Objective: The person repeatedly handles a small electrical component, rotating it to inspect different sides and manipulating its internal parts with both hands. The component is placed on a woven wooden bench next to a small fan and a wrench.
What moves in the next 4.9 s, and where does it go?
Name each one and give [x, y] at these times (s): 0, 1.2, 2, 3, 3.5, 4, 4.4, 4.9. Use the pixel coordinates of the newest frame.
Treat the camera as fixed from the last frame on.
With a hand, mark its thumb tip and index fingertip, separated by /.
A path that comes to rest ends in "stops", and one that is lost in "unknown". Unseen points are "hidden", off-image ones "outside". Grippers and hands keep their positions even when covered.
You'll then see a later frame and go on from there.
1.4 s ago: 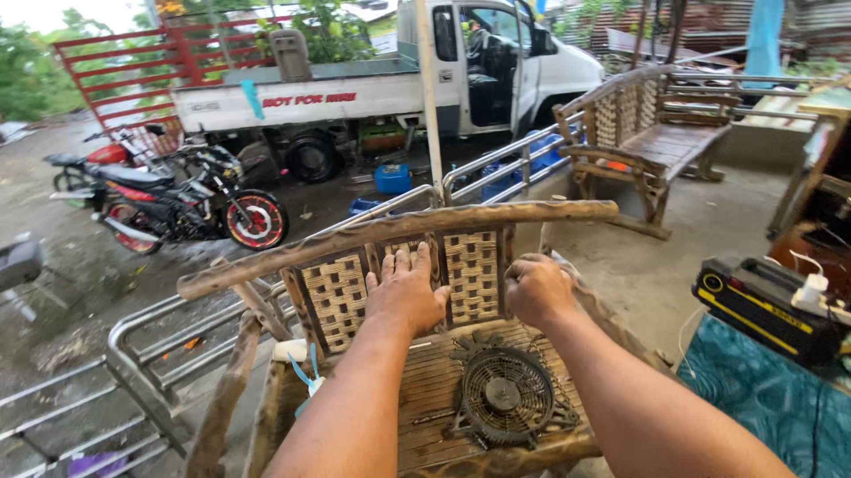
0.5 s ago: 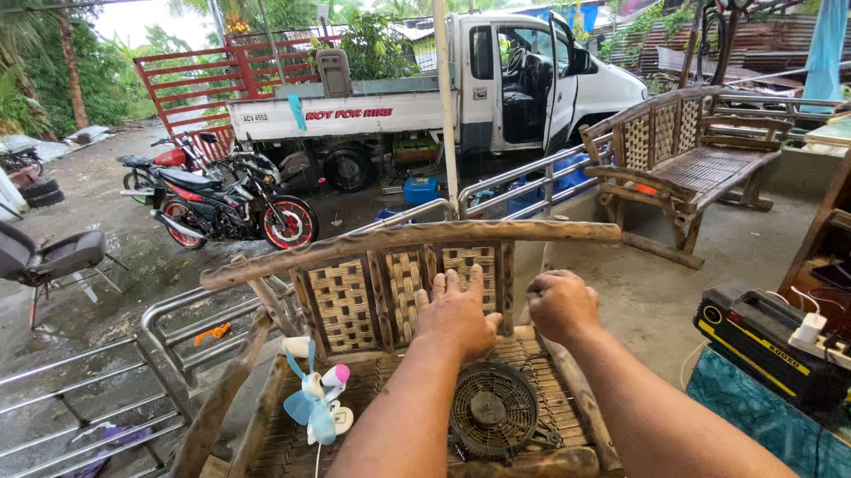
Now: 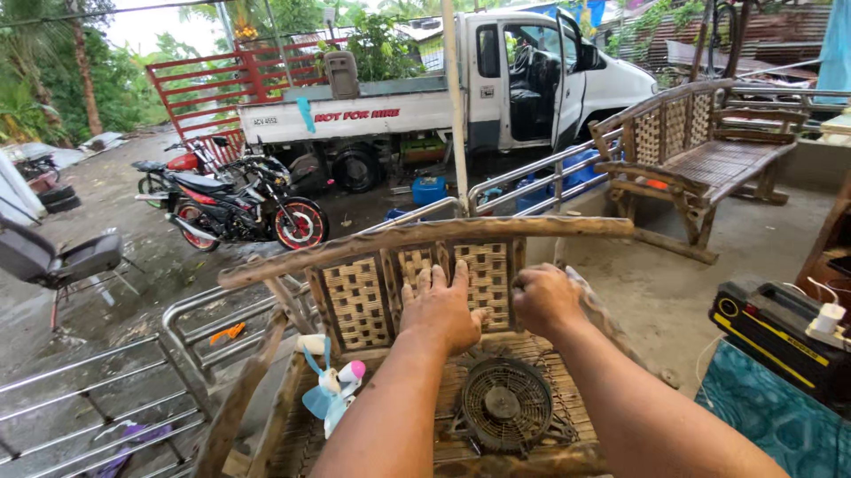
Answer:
left hand: [483, 311]/[460, 258] [489, 373]/[468, 319] [436, 369]/[433, 313] [368, 330]/[365, 279] [408, 377]/[398, 314] [368, 363]/[362, 302] [343, 344]/[337, 286] [349, 341]/[347, 281]
right hand: [516, 290]/[514, 286] [521, 375]/[519, 369] [472, 390]/[474, 387] [409, 365]/[411, 359] [461, 417]/[463, 411] [431, 399]/[433, 390] [411, 382]/[414, 373] [408, 367]/[413, 363]

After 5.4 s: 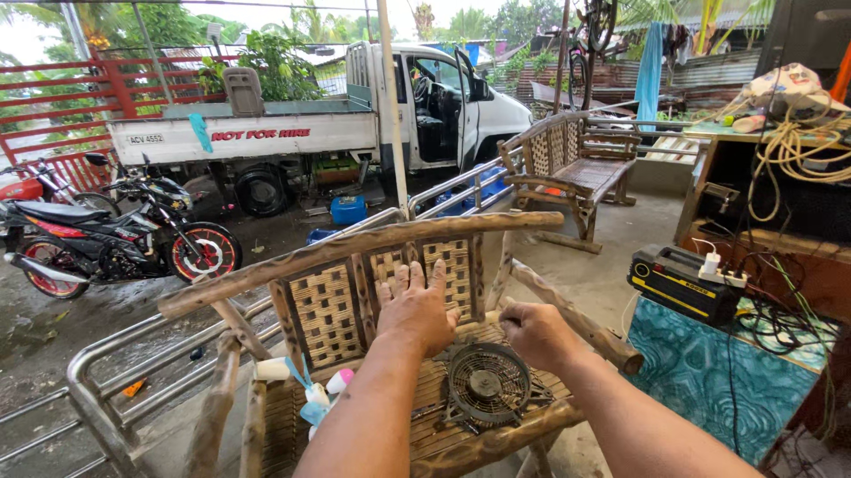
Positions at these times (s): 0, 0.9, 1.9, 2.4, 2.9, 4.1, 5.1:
left hand: [454, 313]/[435, 257] [408, 287]/[395, 242] [447, 247]/[438, 213] [468, 271]/[460, 239] [471, 345]/[460, 318] [489, 392]/[477, 362] [492, 405]/[484, 381]
right hand: [502, 322]/[502, 319] [444, 292]/[443, 291] [476, 253]/[476, 252] [499, 279]/[498, 278] [501, 368]/[498, 365] [513, 406]/[511, 401] [522, 391]/[520, 386]

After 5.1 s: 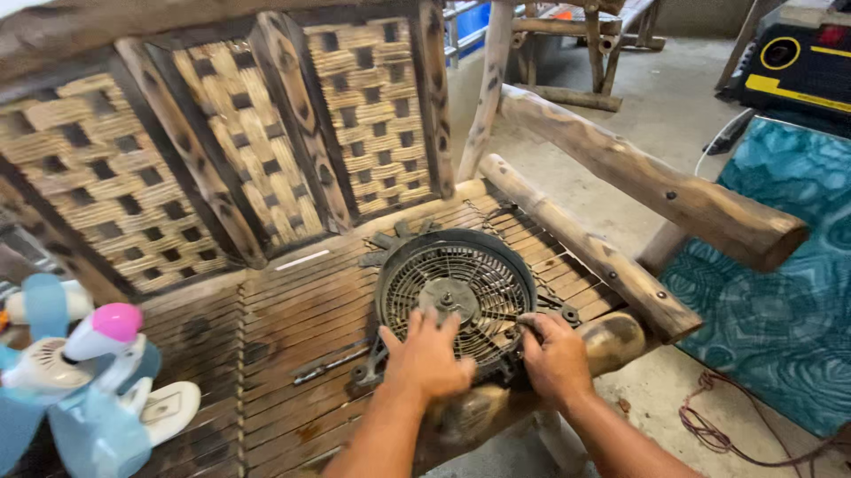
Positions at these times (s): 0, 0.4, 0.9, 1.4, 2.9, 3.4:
black radiator fan assembly with round grille: [452, 303] [452, 303] [452, 303] [452, 303] [465, 353] [476, 318]
left hand: [464, 362]/[450, 315] [476, 355]/[462, 290] [475, 355]/[462, 304] [481, 392]/[464, 336] [500, 457]/[507, 380] [508, 368]/[504, 342]
right hand: [526, 329]/[523, 318] [515, 334]/[513, 324] [519, 343]/[524, 337] [529, 380]/[530, 368] [537, 405]/[530, 397] [547, 314]/[533, 312]

